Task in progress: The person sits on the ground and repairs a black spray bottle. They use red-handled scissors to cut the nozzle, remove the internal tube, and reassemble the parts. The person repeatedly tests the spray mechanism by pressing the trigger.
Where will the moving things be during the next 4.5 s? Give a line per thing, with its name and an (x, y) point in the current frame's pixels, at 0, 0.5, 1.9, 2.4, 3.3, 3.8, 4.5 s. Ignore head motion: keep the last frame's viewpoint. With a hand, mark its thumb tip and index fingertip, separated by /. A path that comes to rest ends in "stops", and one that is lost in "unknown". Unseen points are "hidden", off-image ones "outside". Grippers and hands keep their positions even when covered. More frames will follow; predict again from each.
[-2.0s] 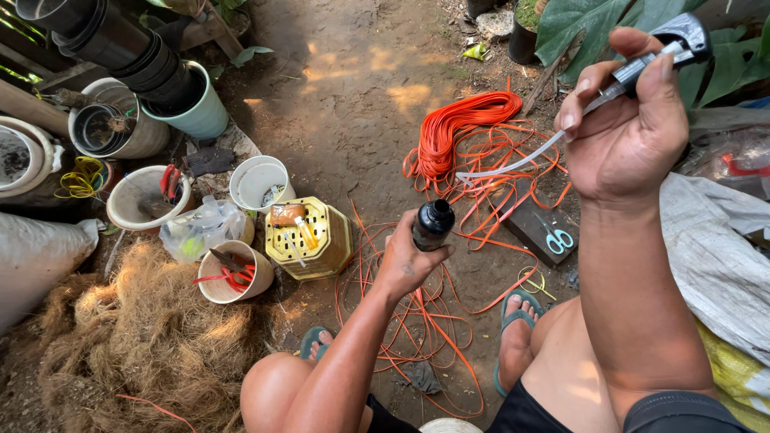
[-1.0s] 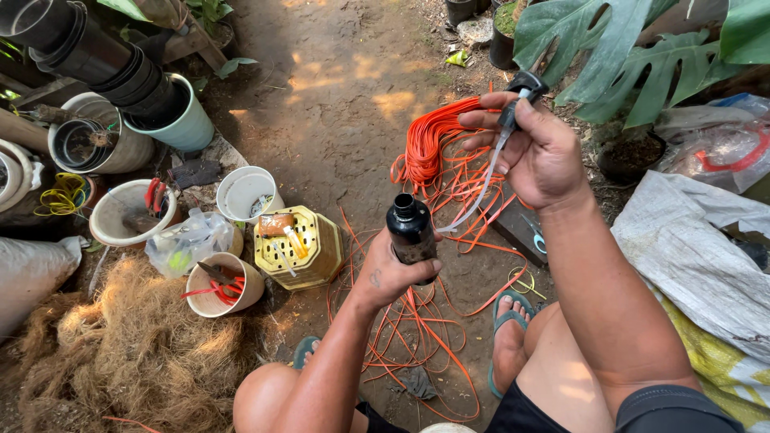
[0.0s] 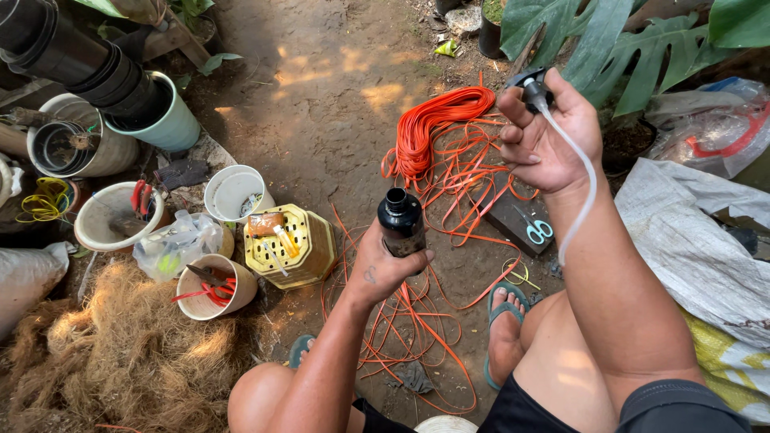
black plastic bottle: (402, 225) (420, 222) (453, 246) stops
black trigger spray head with clear tube: (534, 91) (598, 99) (677, 176) (637, 143) (505, 168) (590, 133) (594, 141)
left hand: (431, 255)/(416, 221) (441, 243)/(416, 212) (457, 270)/(444, 247) (448, 286)/(425, 240) (475, 238)/(473, 227) (454, 247)/(454, 229) (450, 250)/(438, 221)
right hand: (554, 72)/(516, 93) (627, 103)/(575, 124) (694, 140)/(650, 160) (659, 104)/(634, 142) (500, 134)/(490, 163) (620, 98)/(581, 123) (629, 106)/(583, 155)

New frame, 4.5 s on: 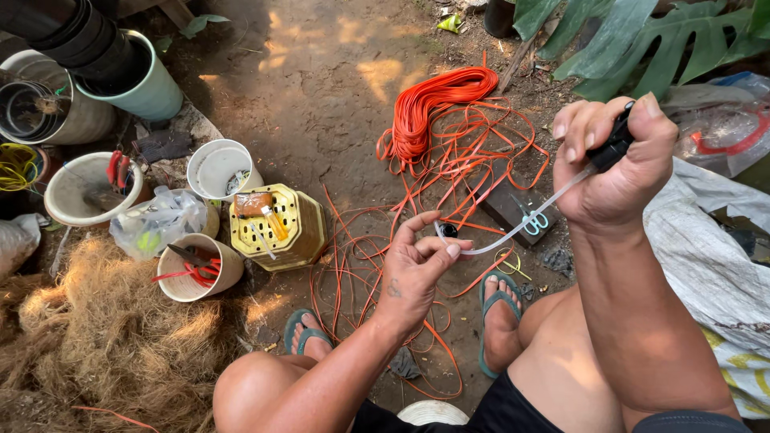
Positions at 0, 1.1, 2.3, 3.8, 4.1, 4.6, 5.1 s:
black trigger spray head with clear tube: (614, 142) (602, 134) (588, 136) (426, 214) (405, 202) (397, 209) (392, 229)
left hand: (453, 247)/(439, 216) (458, 246)/(442, 214) (446, 238)/(444, 219) (418, 204)/(409, 176) (405, 202)/(400, 188) (404, 224)/(404, 208) (400, 230)/(404, 230)
right hand: (656, 106)/(600, 156) (644, 106)/(592, 139) (617, 97)/(576, 141) (454, 170)/(394, 203) (425, 206)/(406, 197) (435, 218)/(435, 213) (434, 242)/(437, 235)

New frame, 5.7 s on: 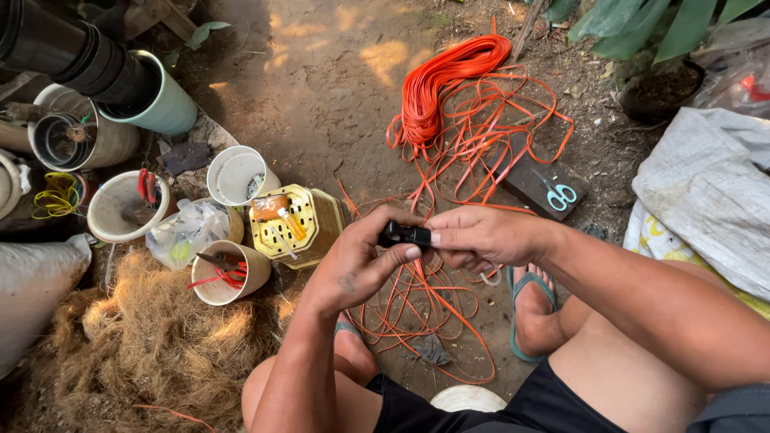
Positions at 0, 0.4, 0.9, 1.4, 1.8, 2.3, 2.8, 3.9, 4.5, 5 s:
black trigger spray head with clear tube: (404, 236) (398, 235) (398, 233) (396, 243) (399, 223) (345, 181) (334, 193) (337, 198) (333, 215) (330, 154)
left hand: (418, 250)/(415, 227) (409, 231)/(406, 237) (397, 221)/(400, 236) (380, 222)/(399, 235) (398, 208)/(403, 220) (143, 211)/(179, 197) (78, 216)/(118, 194) (109, 197)/(145, 178) (118, 193)/(150, 177) (156, 176)/(174, 165)
right hand: (434, 236)/(437, 257) (424, 249)/(431, 257) (435, 250)/(436, 243) (440, 258)/(437, 254) (443, 244)/(440, 217) (397, 207)/(397, 208) (363, 224)/(363, 228) (365, 233)/(368, 237) (367, 232)/(370, 236) (355, 205)/(351, 209)

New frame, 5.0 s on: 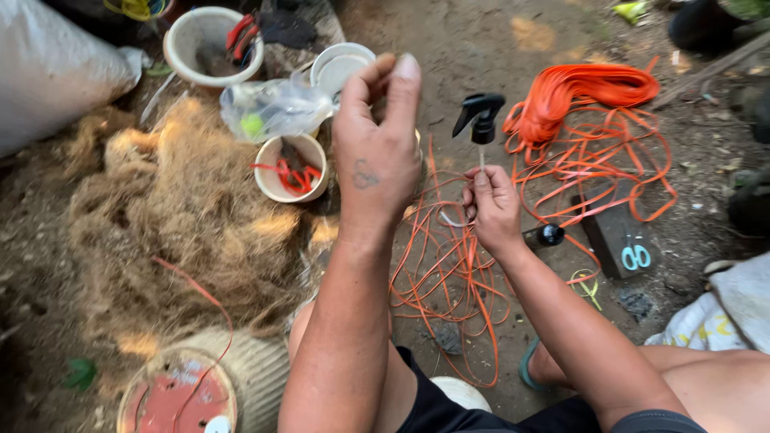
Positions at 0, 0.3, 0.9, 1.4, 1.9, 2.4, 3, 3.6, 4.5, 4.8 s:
black trigger spray head with clear tube: (481, 118) (496, 125) (587, 194) outside outside (646, 188) (577, 242) (582, 241) (636, 193) outside
left hand: (410, 66)/(400, 57) (516, 127)/(494, 104) (575, 174)/(527, 119) (496, 116)/(477, 99) (521, 132)/(501, 107) (588, 210)/(585, 178) (617, 191)/(603, 152) (613, 195)/(598, 153) (565, 162)/(552, 157) (515, 115)/(521, 123)
right hand: (476, 181)/(467, 183) (498, 206)/(484, 205) (578, 221)/(568, 201) outside outside (622, 210)/(624, 194) (564, 250)/(574, 236) (561, 244)/(569, 234) (622, 204)/(638, 185) outside

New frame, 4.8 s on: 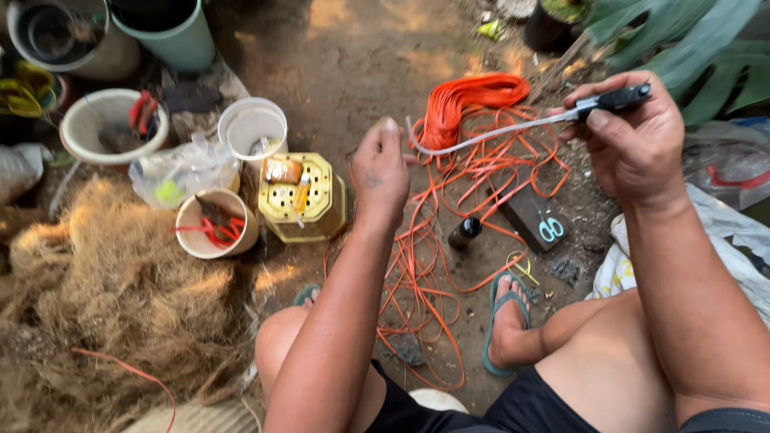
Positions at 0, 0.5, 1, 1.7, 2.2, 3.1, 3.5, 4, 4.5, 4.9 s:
black plastic bottle: (464, 233) (464, 233) (464, 233) (464, 233) (464, 233) (464, 233) (464, 233) (474, 214) (484, 157) (443, 199)
black trigger spray head with clear tube: (608, 102) (628, 127) (611, 148) (525, 246) (574, 188) (602, 156) (573, 174) (582, 159) (676, 104) (676, 93)
left hand: (391, 122)/(404, 128) (415, 133)/(441, 122) (434, 136)/(443, 157) (420, 166)/(408, 182) (435, 177)/(427, 191) (430, 208)/(419, 207) (454, 250)/(445, 203) (468, 240)/(469, 209) (458, 184)/(465, 139) (423, 205)/(413, 159)
right hand: (595, 116)/(605, 97) (613, 137)/(630, 112) (596, 160)/(626, 136) (499, 246)/(534, 233) (550, 206)/(582, 171) (588, 171)/(593, 154) (564, 184)/(568, 171) (574, 168)/(575, 153) (679, 112)/(673, 94) (683, 102)/(681, 77)

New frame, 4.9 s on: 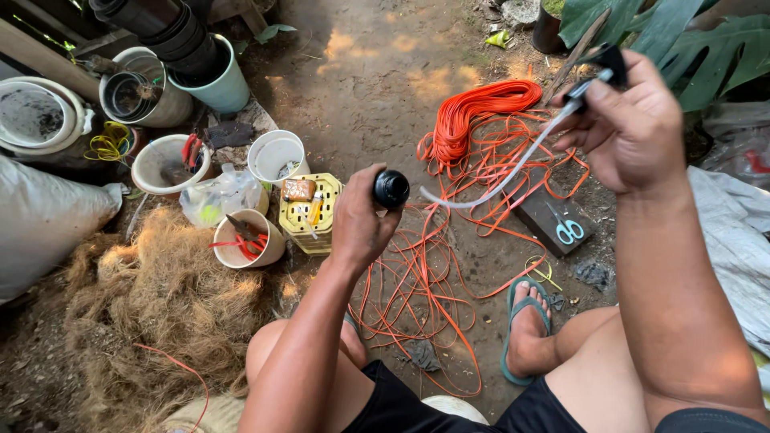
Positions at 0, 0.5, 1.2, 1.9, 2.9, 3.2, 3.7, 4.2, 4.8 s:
black plastic bottle: (389, 190) (395, 192) (413, 201) (432, 218) (435, 216) (438, 213) (440, 220) (428, 230) (438, 210)
black trigger spray head with clear tube: (598, 78) (563, 81) (472, 139) (451, 173) (455, 187) (457, 177) (476, 185) (463, 200) (460, 185)
left hand: (400, 205)/(382, 165) (397, 210)/(387, 169) (406, 218)/(408, 180) (432, 242)/(441, 197) (454, 240)/(447, 204) (456, 237)/(452, 199) (454, 246)/(451, 208) (454, 251)/(459, 218) (461, 217)/(439, 162)
right hand: (603, 85)/(602, 65) (560, 89)/(559, 74) (468, 165)/(475, 114) (461, 197)/(449, 163) (475, 209)/(452, 183) (460, 206)/(450, 185) (471, 211)/(455, 181) (462, 227)/(447, 200) (445, 209)/(451, 192)

